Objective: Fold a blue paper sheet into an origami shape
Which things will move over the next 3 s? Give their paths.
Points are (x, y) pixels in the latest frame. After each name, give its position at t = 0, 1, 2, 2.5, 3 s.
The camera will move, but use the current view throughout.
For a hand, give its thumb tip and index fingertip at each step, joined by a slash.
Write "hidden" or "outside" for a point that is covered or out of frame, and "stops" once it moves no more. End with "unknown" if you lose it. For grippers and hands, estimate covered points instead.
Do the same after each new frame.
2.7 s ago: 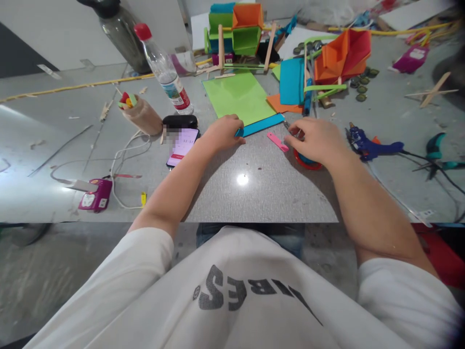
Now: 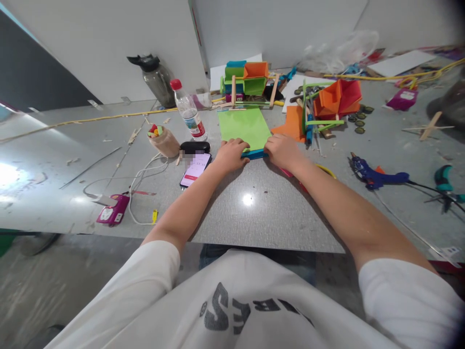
blue paper sheet: (255, 153) (252, 158) (250, 167) (257, 203) (273, 214)
green paper sheet: (245, 128) (246, 133) (245, 132) (243, 134) (240, 137)
left hand: (247, 159)/(248, 150) (236, 162)/(240, 157) (237, 157)/(243, 160) (243, 162)/(249, 160) (248, 232)/(259, 229)
right hand: (267, 150)/(264, 154) (270, 160)/(267, 158) (270, 173)/(271, 177) (262, 252)/(261, 254) unknown

